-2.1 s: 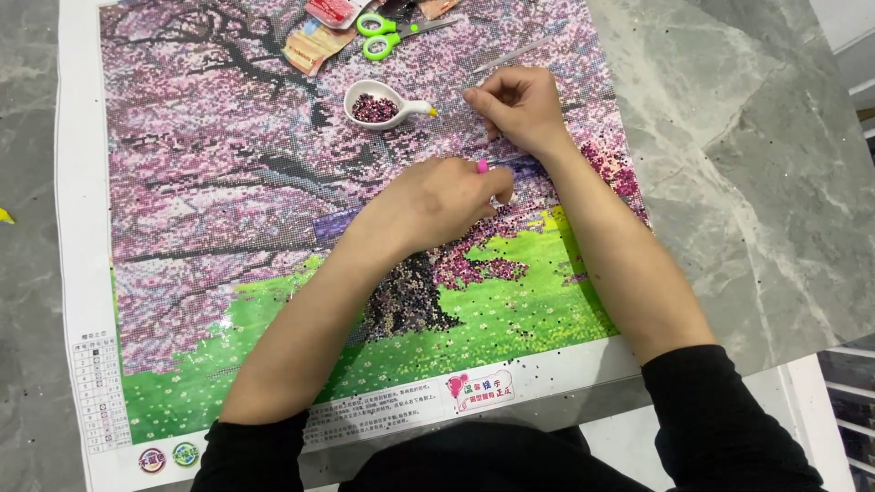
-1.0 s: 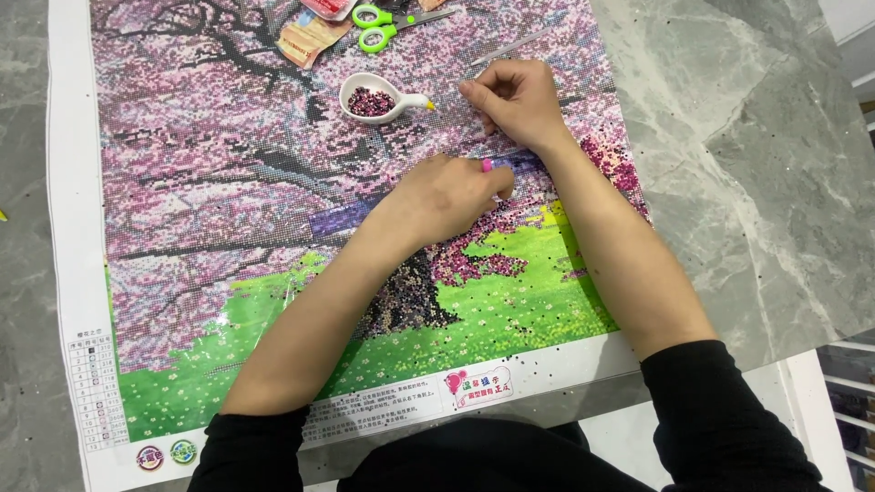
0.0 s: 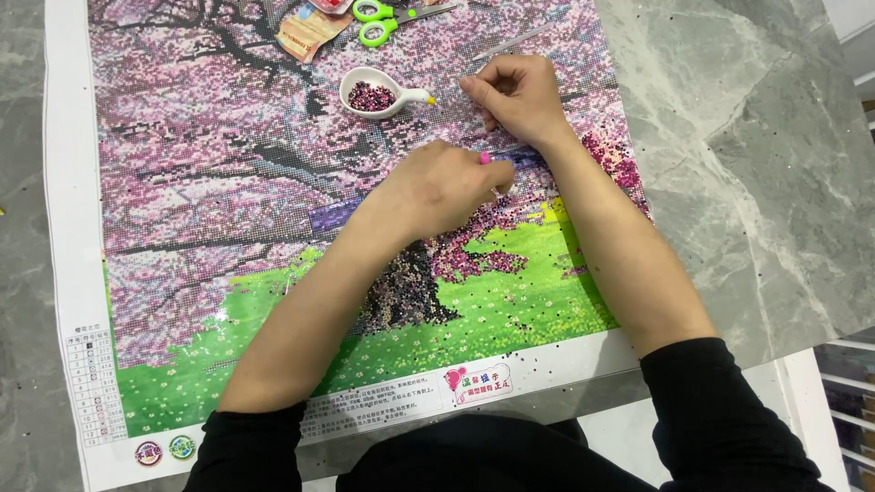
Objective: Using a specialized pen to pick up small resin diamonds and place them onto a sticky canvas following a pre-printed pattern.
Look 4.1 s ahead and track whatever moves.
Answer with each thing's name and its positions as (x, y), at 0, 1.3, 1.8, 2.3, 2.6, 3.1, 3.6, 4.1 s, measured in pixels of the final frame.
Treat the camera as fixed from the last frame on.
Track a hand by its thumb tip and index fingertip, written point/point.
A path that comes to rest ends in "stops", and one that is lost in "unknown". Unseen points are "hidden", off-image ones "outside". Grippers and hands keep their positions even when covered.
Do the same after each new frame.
pink diamond painting pen: (485, 161) (387, 173) (389, 166) (398, 166) (375, 133) (408, 189) (380, 177) (350, 122)
small red wax square: hidden hidden hidden hidden hidden (487, 136) (491, 108) (485, 135)
left hand: (480, 190)/(487, 187) (459, 174)/(466, 175) (453, 161)/(467, 173) (452, 162)/(469, 168) (436, 128)/(436, 131) (474, 195)/(487, 200) (455, 176)/(456, 186) (418, 110)/(424, 109)
right hand: (460, 82)/(476, 100) (484, 176)/(500, 147) (490, 119)/(487, 146) (483, 118)/(473, 137) (503, 94)/(478, 108) (587, 183)/(512, 159) (530, 19)/(493, 58) (489, 50)/(484, 93)

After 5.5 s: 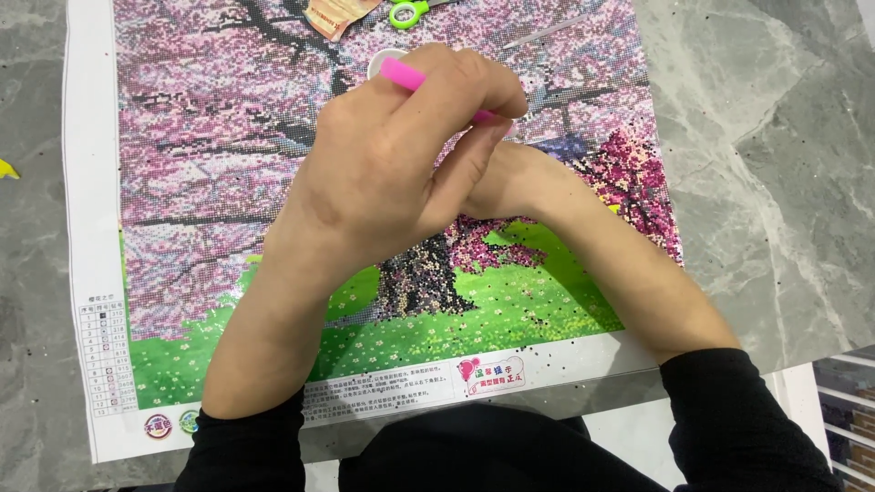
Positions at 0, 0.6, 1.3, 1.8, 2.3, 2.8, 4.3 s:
pink diamond painting pen: (448, 100) (385, 84) (392, 83) (403, 85) (404, 83) (410, 88) (490, 129)
small red wax square: hidden hidden (526, 138) (524, 143) (523, 149) (537, 88) hidden
left hand: (482, 120)/(507, 106) (450, 71)/(463, 81) (457, 60)/(470, 73) (468, 67)/(481, 75) (472, 66)/(485, 75) (473, 72)/(487, 89) (486, 167)/(510, 148)
right hand: (441, 177)/(424, 176) (465, 89)/(470, 81) (527, 84)/(512, 76) (526, 87)/(510, 81) (532, 86)/(501, 80) outside/(533, 12) (497, 70)/(510, 108)

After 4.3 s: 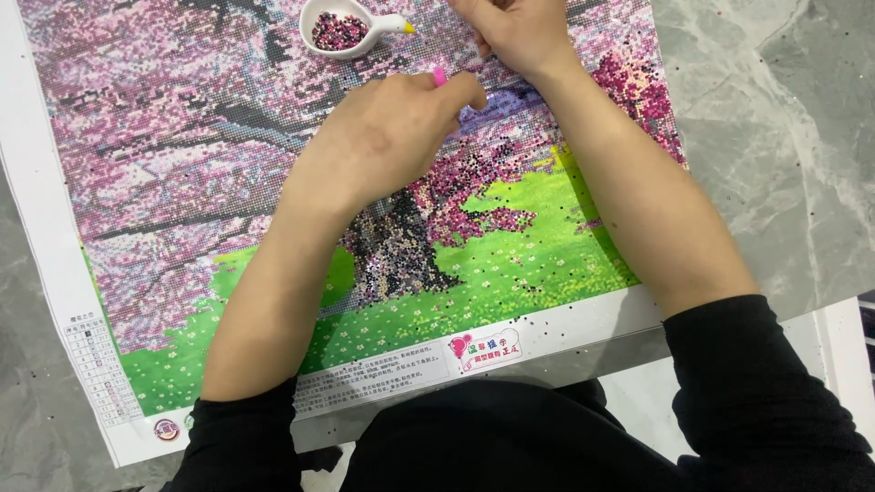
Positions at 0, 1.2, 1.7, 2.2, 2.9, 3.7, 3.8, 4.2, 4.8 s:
pink diamond painting pen: (440, 78) (455, 97) (456, 101) (451, 102) (461, 105) (457, 115) stops
left hand: (442, 126)/(468, 98) (460, 135)/(473, 122) (459, 132)/(461, 134) (457, 131)/(457, 140) (467, 146)/(475, 142) (468, 156)/(481, 148) (467, 157)/(480, 151) (455, 157)/(460, 159) (444, 150)/(457, 145)
right hand: outside/(475, 42) (435, 15)/(471, 43) (434, 15)/(468, 53) (434, 14)/(470, 52) (449, 3)/(445, 9) (446, 14)/(448, 18) (445, 15)/(448, 20) (441, 16)/(437, 19) (432, 14)/(433, 16)

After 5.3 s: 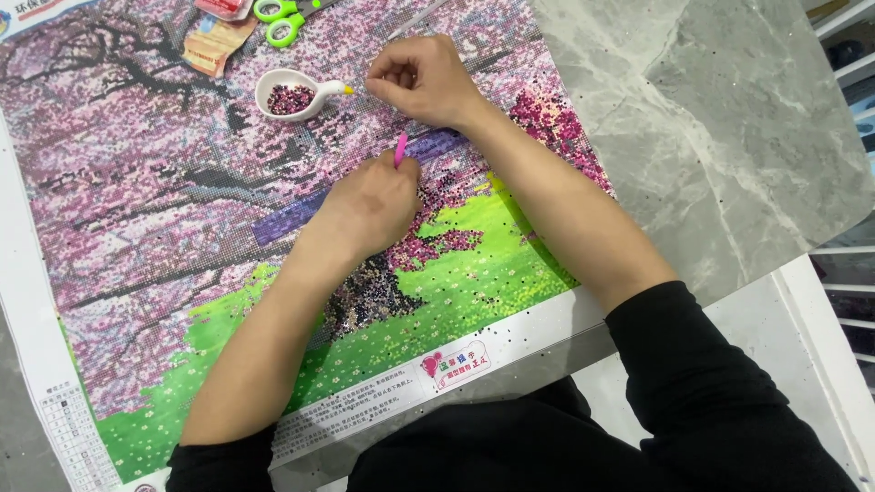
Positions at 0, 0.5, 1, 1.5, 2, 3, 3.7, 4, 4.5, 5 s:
pink diamond painting pen: (399, 154) (399, 157) (410, 167) (410, 162) (410, 157) (83, 208) (230, 231) (221, 226) (213, 204) (205, 203)
small red wax square: hidden hidden hidden hidden hidden (401, 125) (386, 251) (372, 244) (368, 237) (375, 230)
left hand: (409, 190)/(405, 182) (423, 217)/(405, 188) (427, 221)/(405, 199) (428, 218)/(405, 197) (432, 209)/(408, 190) (236, 164)/(205, 90) (356, 267)/(359, 239) (349, 265)/(341, 243) (342, 259)/(343, 236) (335, 255)/(337, 235)
right hand: (366, 81)/(367, 84) (365, 81)/(368, 84) (365, 81)/(369, 86) (366, 82)/(369, 86) (365, 81)/(368, 85) (441, 158)/(448, 157) (462, 286)/(462, 294) (394, 242)/(396, 223) (371, 246)/(366, 198) (381, 240)/(384, 179)

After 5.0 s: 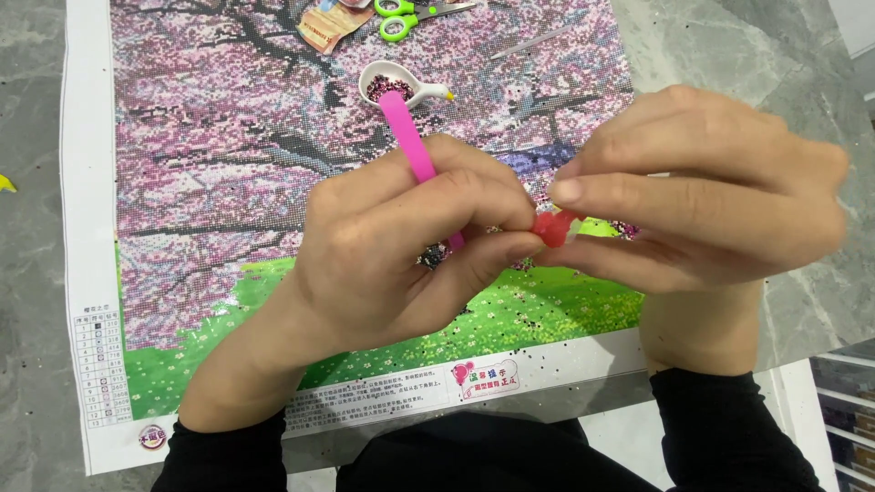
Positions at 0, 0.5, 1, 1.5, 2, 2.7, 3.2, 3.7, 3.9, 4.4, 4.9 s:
pink diamond painting pen: (422, 168) (425, 167) (425, 168) (364, 158) (380, 239) (397, 237) (397, 237) (407, 168) (418, 141) stops
small red wax square: (554, 228) (553, 222) (552, 219) (570, 211) (568, 217) (568, 213) (569, 211) (609, 205) (615, 232) (609, 275) (601, 254)
left hand: (535, 241)/(525, 224) (538, 236)/(536, 218) (535, 231)/(538, 214) (488, 206)/(511, 145) (470, 221)/(536, 231) (484, 224)/(544, 228) (491, 219)/(536, 219) (491, 197)/(481, 158) (470, 168)/(458, 115) (471, 159)/(460, 109) (472, 158)/(457, 112)
right hand: (535, 239)/(563, 184) (531, 233)/(555, 184) (538, 216)/(548, 192) (566, 202)/(562, 187) (564, 211)/(559, 198) (564, 202)/(555, 194) (564, 197)/(561, 190) (587, 212)/(625, 213) (590, 230)/(625, 238) (599, 270)/(609, 271) (579, 252)/(599, 252)

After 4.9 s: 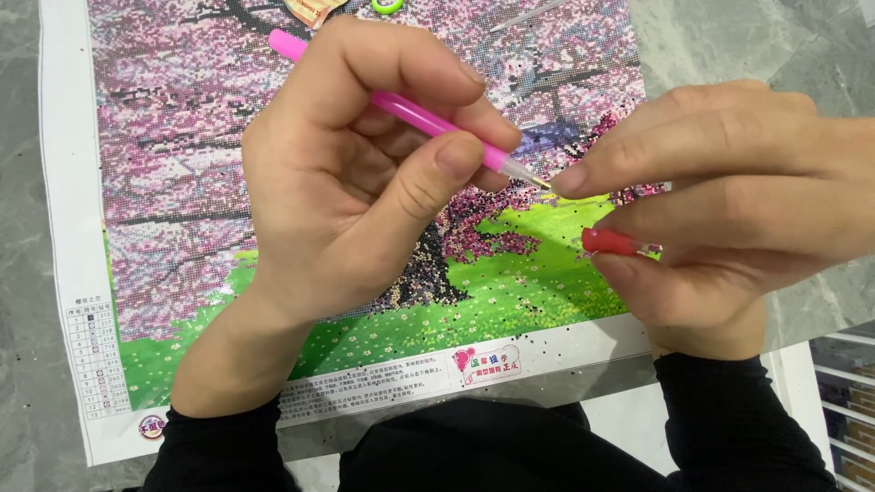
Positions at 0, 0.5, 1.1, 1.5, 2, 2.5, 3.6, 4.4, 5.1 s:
pink diamond painting pen: (412, 113) (409, 109) (405, 109) (399, 142) (400, 156) (407, 160) (404, 163) (375, 153) (386, 147)
small red wax square: (611, 242) (574, 244) (552, 260) (556, 230) (555, 225) (554, 225) (546, 225) (561, 218) (554, 219)
left hand: (472, 140)/(454, 87) (468, 132)/(451, 85) (470, 131)/(448, 83) (477, 175)/(466, 133) (495, 186)/(493, 166) (493, 184)/(487, 171) (493, 180)/(486, 192) (461, 182)/(443, 174) (469, 180)/(447, 170)
right hand: (588, 241)/(609, 240) (558, 238)/(573, 234) (540, 252)/(553, 247) (544, 218)/(559, 216) (541, 209)/(561, 213) (542, 202)/(562, 213) (535, 211)/(551, 215) (568, 215)/(550, 201) (558, 216)/(540, 198)

